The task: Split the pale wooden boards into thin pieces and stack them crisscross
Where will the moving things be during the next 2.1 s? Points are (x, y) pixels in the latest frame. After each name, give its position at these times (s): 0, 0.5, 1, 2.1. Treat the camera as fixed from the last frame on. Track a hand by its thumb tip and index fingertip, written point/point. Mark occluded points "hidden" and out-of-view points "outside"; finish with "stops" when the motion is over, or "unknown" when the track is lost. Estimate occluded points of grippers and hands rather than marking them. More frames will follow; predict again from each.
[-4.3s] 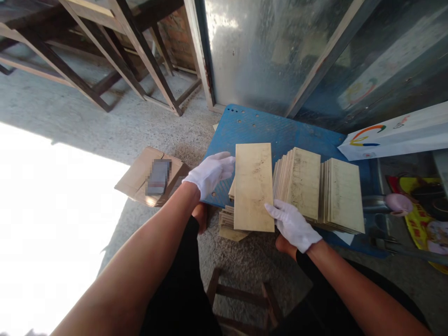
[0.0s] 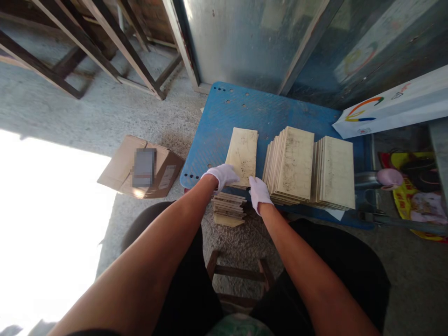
pale wooden board: hidden (243, 158) (239, 178) (250, 227)

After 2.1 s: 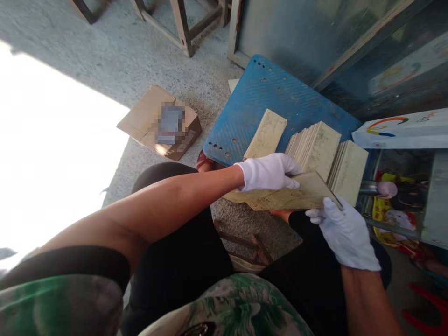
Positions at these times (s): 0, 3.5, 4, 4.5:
pale wooden board: (290, 194) (244, 194) stops
left hand: (298, 187)/(300, 187) (261, 166)/(257, 161) unknown

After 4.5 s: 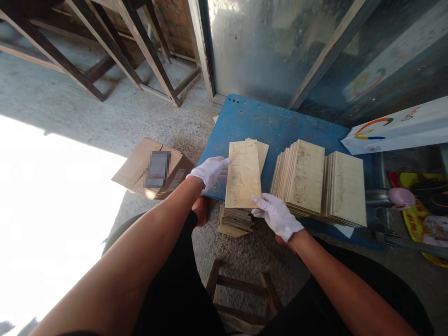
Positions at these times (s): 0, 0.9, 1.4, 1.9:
pale wooden board: (244, 174) (269, 187) (277, 211) (271, 239)
left hand: (230, 170)/(233, 162) (260, 189)/(263, 184) (265, 215)/(269, 210) (255, 242)/(263, 238)
right hand: (253, 197)/(253, 201) (292, 181)/(285, 181) (306, 208)/(309, 212) (297, 251)/(314, 271)

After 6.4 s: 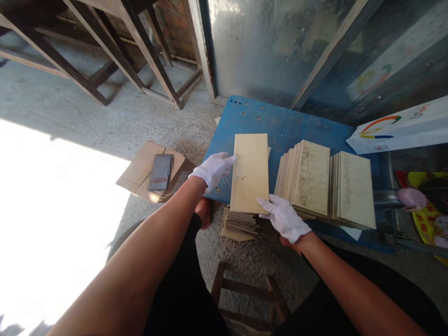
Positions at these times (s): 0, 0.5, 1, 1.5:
pale wooden board: (250, 173) (253, 177) (271, 199) (261, 224)
left hand: (237, 156)/(237, 156) (247, 154)/(249, 153) (271, 190)/(269, 188) (269, 223)/(274, 218)
right hand: (258, 199)/(255, 197) (260, 211)/(257, 202) (294, 190)/(290, 182) unknown

